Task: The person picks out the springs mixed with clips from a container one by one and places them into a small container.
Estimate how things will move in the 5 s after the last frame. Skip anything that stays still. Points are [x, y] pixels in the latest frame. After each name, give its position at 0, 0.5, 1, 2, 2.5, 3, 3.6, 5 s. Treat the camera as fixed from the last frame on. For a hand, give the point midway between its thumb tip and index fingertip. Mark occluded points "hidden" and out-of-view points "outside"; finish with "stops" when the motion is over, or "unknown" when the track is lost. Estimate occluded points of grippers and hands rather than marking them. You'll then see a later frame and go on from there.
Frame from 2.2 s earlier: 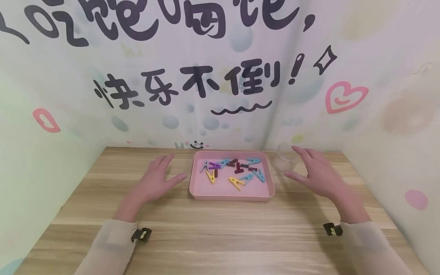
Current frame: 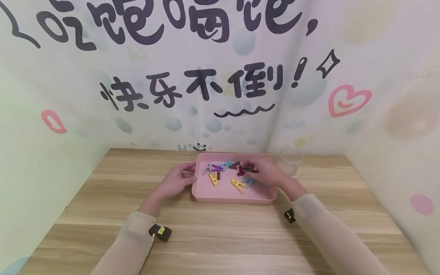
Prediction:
dark red spring: [241, 173] [240, 173] [239, 174] [243, 172] [249, 170] [264, 162] [281, 155] hidden
right hand: [242, 172] [237, 173] [238, 176] [240, 176] [247, 174] [261, 166] [279, 157] [284, 146]

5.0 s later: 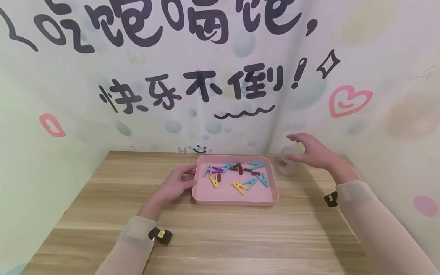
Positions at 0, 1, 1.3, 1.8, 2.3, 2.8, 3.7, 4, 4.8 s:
dark red spring: [256, 173] [256, 173] [256, 173] [256, 173] [256, 173] [254, 173] [255, 169] [259, 167] [269, 162]
right hand: [285, 147] [262, 157] [258, 162] [255, 170] [255, 174] [255, 176] [255, 173] [256, 172] [267, 165]

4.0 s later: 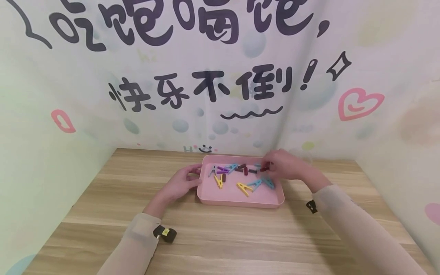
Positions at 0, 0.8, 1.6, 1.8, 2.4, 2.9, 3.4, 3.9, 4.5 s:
dark red spring: [265, 169] [276, 163] [296, 156] [300, 156] [299, 175] [299, 175] [299, 175] [299, 175] hidden
right hand: [262, 173] [274, 167] [295, 159] [298, 159] [300, 152] [291, 152] [279, 154] [267, 159] [256, 165]

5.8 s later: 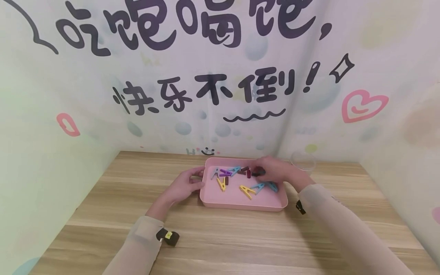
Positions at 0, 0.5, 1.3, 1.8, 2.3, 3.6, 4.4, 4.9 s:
dark brown spring: [256, 173] [256, 175] [259, 174] [265, 171] [274, 167] [299, 159] [304, 174] [304, 174]
right hand: [252, 177] [252, 180] [257, 178] [263, 175] [273, 169] [298, 161] [299, 157] [287, 157]

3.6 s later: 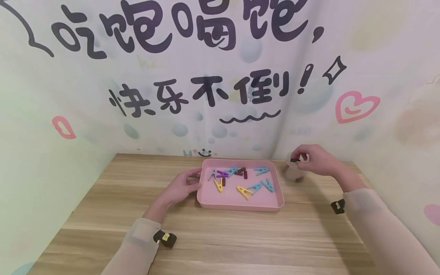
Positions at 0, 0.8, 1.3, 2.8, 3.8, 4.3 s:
dark brown spring: [295, 160] [300, 174] [300, 174] hidden hidden hidden
right hand: [294, 162] [294, 157] [283, 157] [248, 172] [244, 178] [244, 181]

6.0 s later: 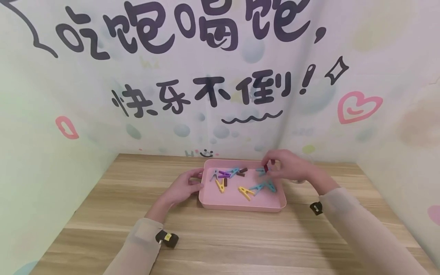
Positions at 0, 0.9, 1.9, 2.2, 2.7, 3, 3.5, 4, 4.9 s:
dark red spring: [266, 168] [288, 161] [302, 158] hidden hidden hidden hidden hidden hidden
right hand: [265, 169] [287, 163] [300, 159] [298, 155] [286, 155] [276, 158] [258, 163] [239, 170] [226, 182]

